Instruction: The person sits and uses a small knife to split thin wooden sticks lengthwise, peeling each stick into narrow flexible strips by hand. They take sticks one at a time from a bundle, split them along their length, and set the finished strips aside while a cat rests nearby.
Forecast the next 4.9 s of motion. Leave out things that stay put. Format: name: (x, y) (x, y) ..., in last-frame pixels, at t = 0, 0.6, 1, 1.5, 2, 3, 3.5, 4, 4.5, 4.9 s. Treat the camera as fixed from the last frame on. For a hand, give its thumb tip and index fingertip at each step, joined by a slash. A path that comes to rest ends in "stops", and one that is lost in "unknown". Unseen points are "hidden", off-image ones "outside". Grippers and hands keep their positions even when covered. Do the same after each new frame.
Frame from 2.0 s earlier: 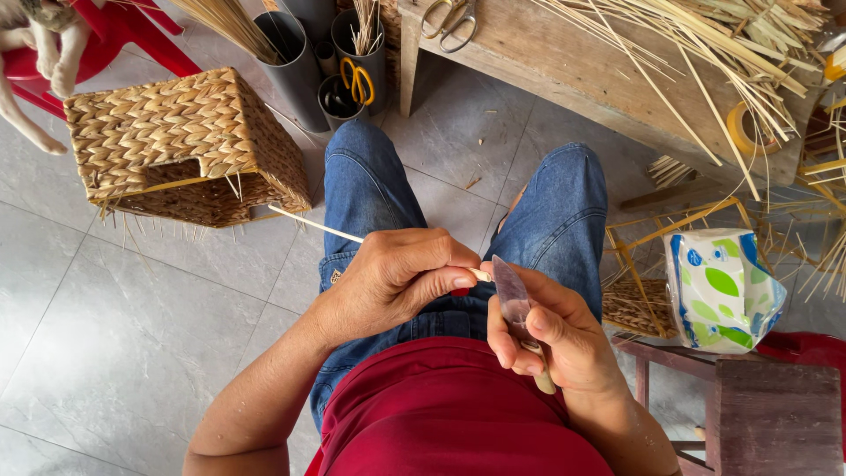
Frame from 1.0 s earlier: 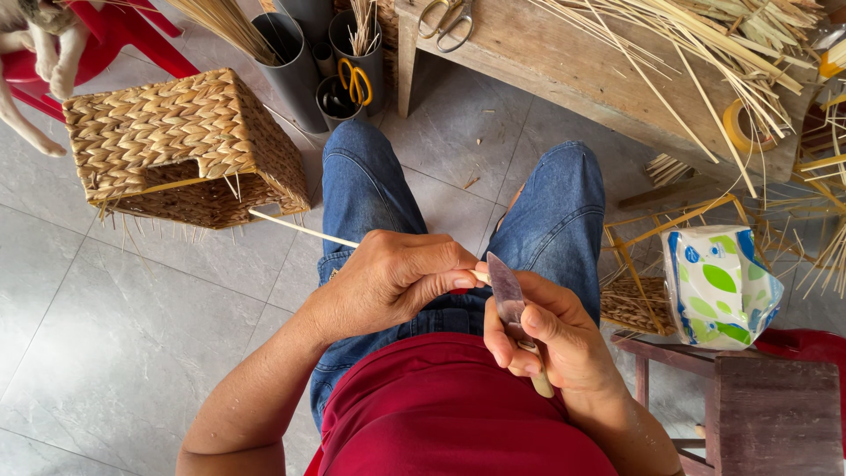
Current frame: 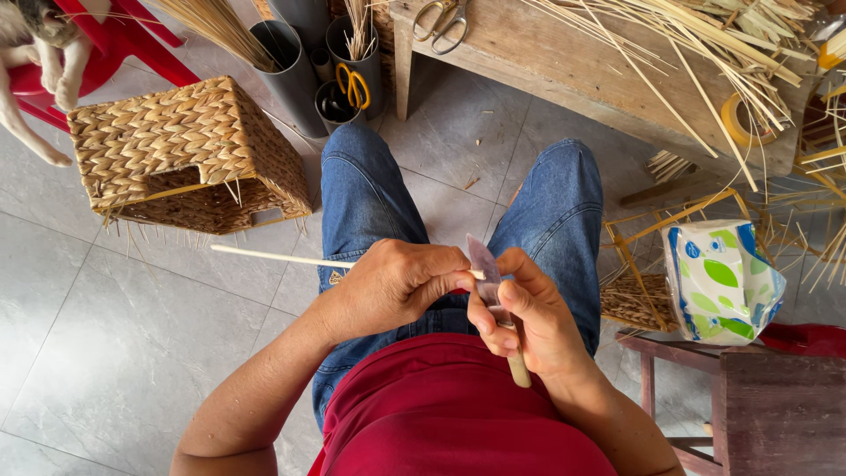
small knife with pale handle: (498, 307) (509, 312) (504, 302) (528, 311) (522, 319) (579, 217) (595, 199) (568, 182) (536, 216) (519, 205)
thin pale wooden stick: (349, 264) (369, 268) (360, 268) (399, 243) (410, 246) (514, 203) (461, 218) (447, 208) (424, 234) (417, 237)
left hand: (472, 289)/(473, 278) (453, 293)/(448, 295) (452, 286)/(443, 290) (449, 279)/(447, 266) (456, 281)/(451, 279) (545, 213)/(541, 207) (565, 199)/(558, 204) (528, 188)/(531, 187) (490, 213)/(485, 227) (481, 211)/(477, 227)
right hand: (514, 287)/(491, 280) (531, 298)/(504, 264) (522, 286)/(504, 260) (551, 319)/(501, 277) (529, 327)/(487, 283) (596, 231)/(574, 211) (598, 215)/(584, 215) (570, 194)/(556, 202) (527, 213)/(523, 227) (518, 209)/(517, 218)

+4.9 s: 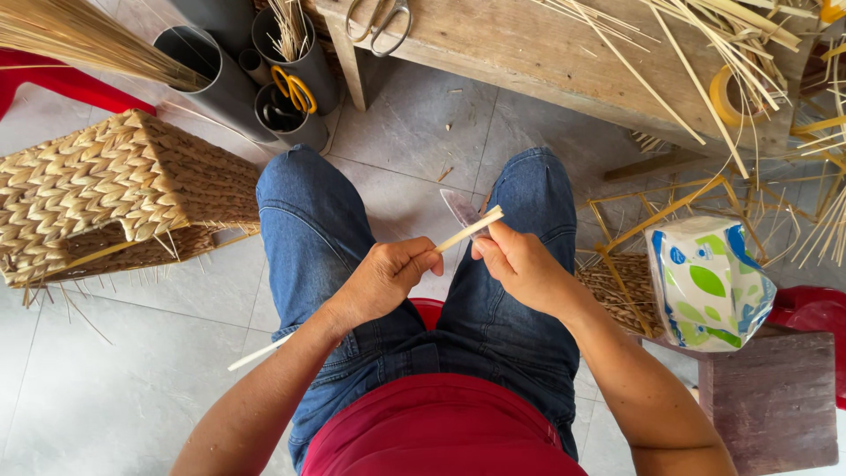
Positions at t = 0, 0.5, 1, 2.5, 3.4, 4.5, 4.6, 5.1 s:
small knife with pale handle: (482, 238) (476, 249) hidden (483, 261) (465, 251) (714, 82) (650, 158) (500, 230)
thin pale wooden stick: (370, 291) (364, 295) (453, 192) (491, 198) (483, 140) (471, 228) (506, 223) (487, 204)
left hand: (438, 257)/(436, 273) (434, 259)/(433, 274) (440, 275)/(422, 252) (448, 341)/(449, 340) (457, 285)/(465, 304) (392, 374)/(402, 388) (396, 356)/(410, 362) (427, 318)/(438, 309)
right hand: (481, 244)/(481, 252) (464, 250)/(466, 263) (515, 258)/(498, 223) (478, 271)/(486, 231) (468, 250)/(475, 213) (709, 85)/(703, 66) (679, 114)/(657, 96) (470, 232)/(468, 237)

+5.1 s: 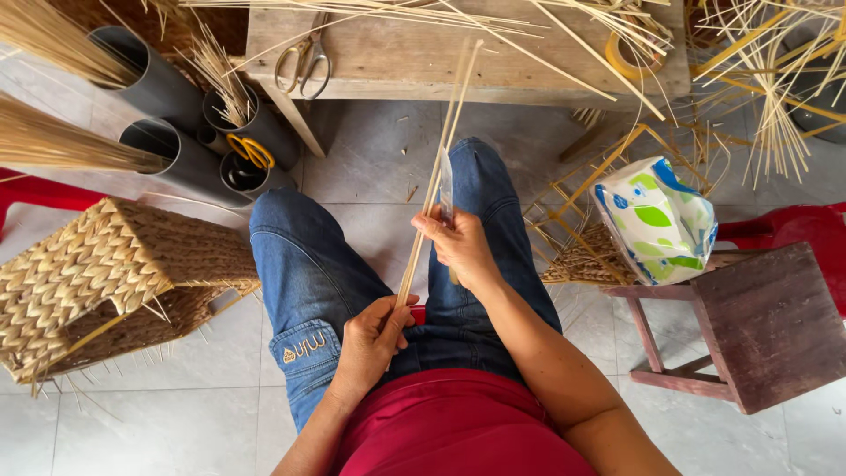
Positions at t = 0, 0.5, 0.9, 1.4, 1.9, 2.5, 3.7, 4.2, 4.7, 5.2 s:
small knife with pale handle: (448, 212) (444, 173) (436, 42) (414, 60) (482, 206) (427, 267) (394, 344) stops
thin pale wooden stick: (430, 192) (362, 145) (331, 130) (247, 198) (296, 273) (289, 323) (283, 315) (284, 318) (288, 316) (298, 315)
narrow split wooden strip: (442, 165) (424, 176) (426, 62) (412, 50) stops
left hand: (403, 309)/(413, 299) (362, 267)/(369, 253) (360, 258)/(368, 246) (353, 242)/(356, 232) (412, 269)/(417, 252) (345, 289)/(345, 267) (329, 311)/(333, 293) (331, 314)/(336, 296) (335, 316)/(343, 295) (346, 322)/(356, 292)
right hand: (421, 221)/(422, 227) (420, 174)/(412, 178) (409, 43)/(406, 46) (396, 84)/(394, 98) (440, 220)/(439, 217) (443, 274)/(392, 245) (409, 345)/(359, 279) (412, 347)/(361, 281) (412, 353)/(365, 293) (409, 347)/(379, 310)

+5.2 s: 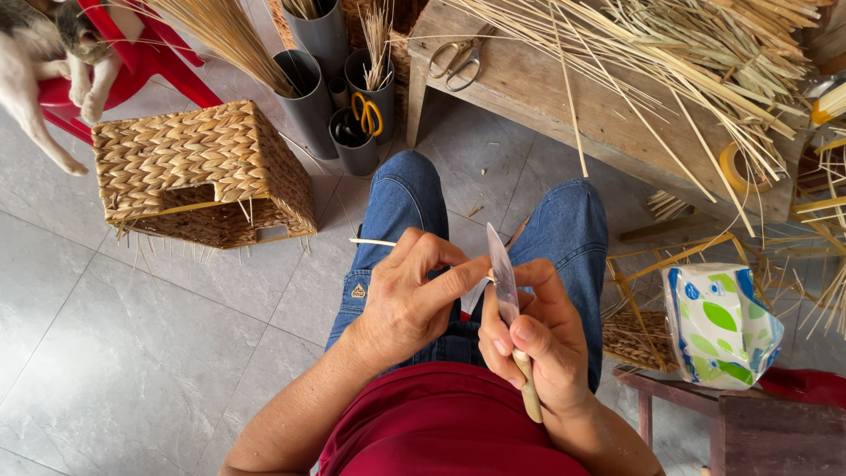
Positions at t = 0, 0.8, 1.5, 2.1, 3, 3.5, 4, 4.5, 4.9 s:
small knife with pale handle: (512, 319) (518, 306) (521, 285) (499, 288) (514, 275) (707, 260) (532, 308) (612, 326) (615, 346)
thin pale wooden stick: (423, 257) (424, 262) (427, 257) (427, 262) (490, 246) (427, 200) (393, 166) (489, 228) (526, 290)
left hand: (453, 283)/(492, 257) (475, 279)/(495, 251) (481, 279)/(502, 242) (476, 264)/(481, 251) (456, 255)/(451, 193) (425, 217)/(438, 216) (357, 138)/(346, 105) (535, 299)/(567, 281) (552, 295)/(573, 272)
right hand: (529, 319)/(504, 280) (535, 302)/(511, 274) (537, 268)/(518, 264) (509, 274)/(492, 254) (531, 264)/(509, 242) (717, 250)/(672, 193) (506, 308)/(502, 327) (636, 322)/(562, 309) (629, 360)/(584, 307)

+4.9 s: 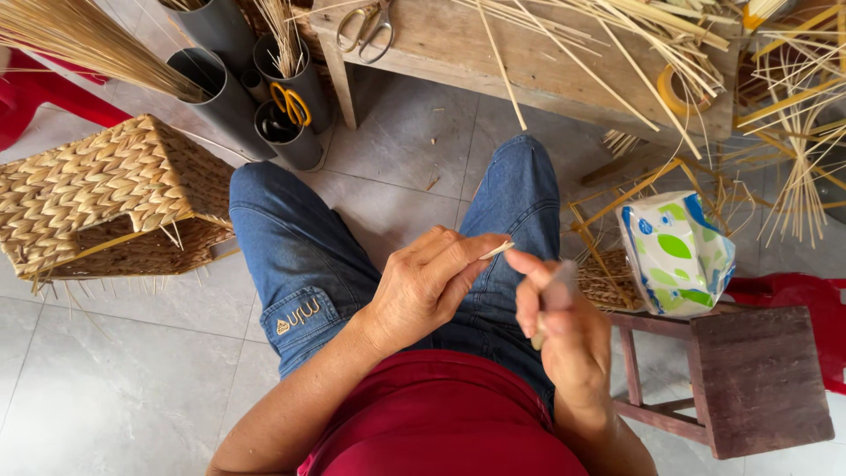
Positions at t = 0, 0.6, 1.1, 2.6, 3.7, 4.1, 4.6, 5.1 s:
small knife with pale handle: (553, 304) (495, 302) (506, 314) (506, 323) (503, 327) (502, 325) (496, 319) (504, 325)
thin pale wooden stick: (456, 264) (436, 265) (425, 248) (375, 223) (367, 227) (368, 227) (369, 227) (373, 237)
left hand: (485, 264)/(497, 238) (465, 268)/(473, 246) (456, 265)/(472, 258) (456, 289)/(462, 275) (463, 294)/(464, 281) (464, 294)/(466, 283) (460, 290)/(461, 283) (454, 296)/(454, 289)
right hand: (564, 317)/(522, 269) (506, 307)/(487, 247) (515, 322)/(494, 260) (519, 322)/(481, 283) (519, 326)/(485, 292) (519, 322)/(492, 291) (507, 312)/(485, 288) (523, 321)/(486, 294)

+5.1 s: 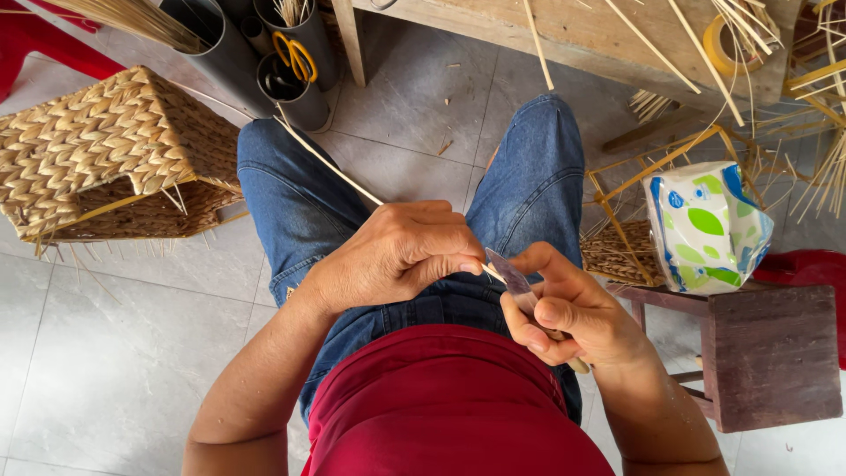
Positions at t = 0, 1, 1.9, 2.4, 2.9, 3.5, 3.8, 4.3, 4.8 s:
small knife with pale handle: (529, 304) (547, 296) hidden hidden hidden hidden hidden (544, 338) (624, 315)
thin pale wooden stick: (389, 206) (408, 205) (354, 240) (331, 290) (306, 347) (438, 408) (445, 401) (457, 369) (474, 319)
left hand: (477, 273)/(476, 265) (495, 281)/(492, 266) (416, 408)/(420, 417) unknown
right hand: (550, 301)/(510, 271) (571, 285)/(533, 271) (714, 375)/(643, 339) (707, 360)/(651, 321) (625, 379)/(586, 343) (542, 422)/(518, 393) (576, 426)/(537, 384) (584, 363)/(526, 319) (562, 331)/(551, 265)

